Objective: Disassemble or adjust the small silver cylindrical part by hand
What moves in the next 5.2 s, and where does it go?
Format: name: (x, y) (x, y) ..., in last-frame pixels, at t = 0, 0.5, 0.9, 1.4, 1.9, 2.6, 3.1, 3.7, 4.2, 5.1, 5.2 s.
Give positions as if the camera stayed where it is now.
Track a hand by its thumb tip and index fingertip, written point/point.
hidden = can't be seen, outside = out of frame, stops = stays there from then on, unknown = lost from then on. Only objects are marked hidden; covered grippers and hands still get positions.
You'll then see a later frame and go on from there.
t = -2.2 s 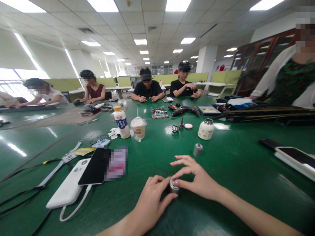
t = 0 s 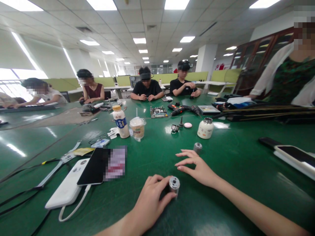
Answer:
right hand: (178, 168)/(175, 167) (173, 183)/(171, 180) (175, 185)/(174, 181) (174, 176)/(170, 176) (180, 172)/(177, 166) (174, 182)/(170, 180) (175, 186)/(177, 182) (174, 178)/(175, 178) (180, 166)/(181, 164) (179, 170)/(179, 168) (179, 167)/(178, 166)

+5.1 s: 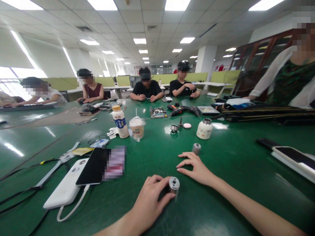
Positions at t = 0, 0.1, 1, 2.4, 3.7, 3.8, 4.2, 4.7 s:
left hand: (172, 195)/(174, 181) (173, 197)/(175, 181) (164, 191)/(167, 202) (168, 194)/(173, 198) (174, 195)/(177, 178) (175, 195)/(177, 181) (175, 195)/(177, 185) (174, 196)/(176, 185)
right hand: (178, 170)/(178, 168) (178, 167)/(177, 166) (174, 185)/(173, 178) (176, 167)/(176, 162) (176, 187)/(170, 175) (176, 186)/(171, 175) (173, 184)/(172, 174) (176, 182)/(170, 176)

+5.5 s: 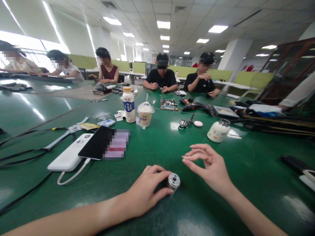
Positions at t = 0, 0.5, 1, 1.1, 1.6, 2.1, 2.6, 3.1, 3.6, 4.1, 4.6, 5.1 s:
right hand: (184, 161)/(186, 161) (180, 169)/(180, 160) (176, 177)/(172, 171) (174, 178)/(172, 174) (173, 179)/(173, 167) (180, 165)/(181, 164) (180, 167)/(180, 159) (175, 175)/(173, 172) (173, 178)/(175, 168) (175, 173)/(176, 165) (179, 169)/(179, 161) (175, 176)/(174, 167)

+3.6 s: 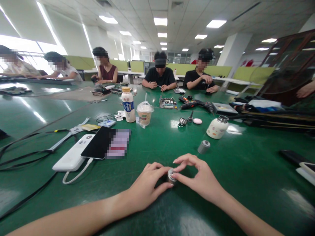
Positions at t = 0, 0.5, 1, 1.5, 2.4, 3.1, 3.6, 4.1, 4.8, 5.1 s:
right hand: (173, 174)/(174, 164) (175, 169)/(175, 161) (178, 165)/(178, 157) (175, 171)/(174, 163) (172, 174)/(174, 162) (173, 171)/(173, 164) (180, 158)/(182, 154) (179, 163)/(181, 153) (174, 174)/(173, 163) (173, 174)/(173, 164)

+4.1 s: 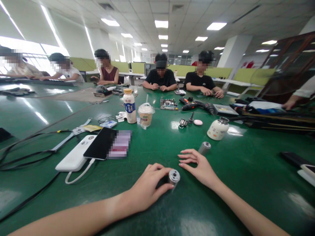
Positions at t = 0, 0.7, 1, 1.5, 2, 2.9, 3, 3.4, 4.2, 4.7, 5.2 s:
right hand: (180, 164)/(181, 154) (175, 175)/(174, 164) (174, 175)/(174, 165) (176, 172)/(176, 163) (182, 159)/(183, 158) (180, 162)/(182, 159) (179, 164)/(180, 159) (176, 174)/(175, 166) (174, 178)/(175, 165) (174, 174)/(174, 167) (179, 165)/(179, 159)

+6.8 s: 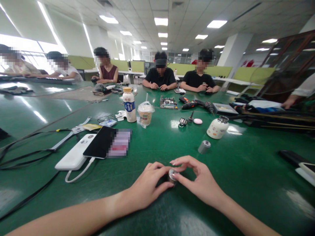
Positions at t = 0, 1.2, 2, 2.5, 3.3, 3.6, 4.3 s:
right hand: (174, 174)/(173, 165) (179, 161)/(180, 155) (174, 173)/(174, 169) (174, 174)/(173, 166) (181, 160)/(181, 153) (179, 161)/(180, 155) (176, 173)/(174, 165)

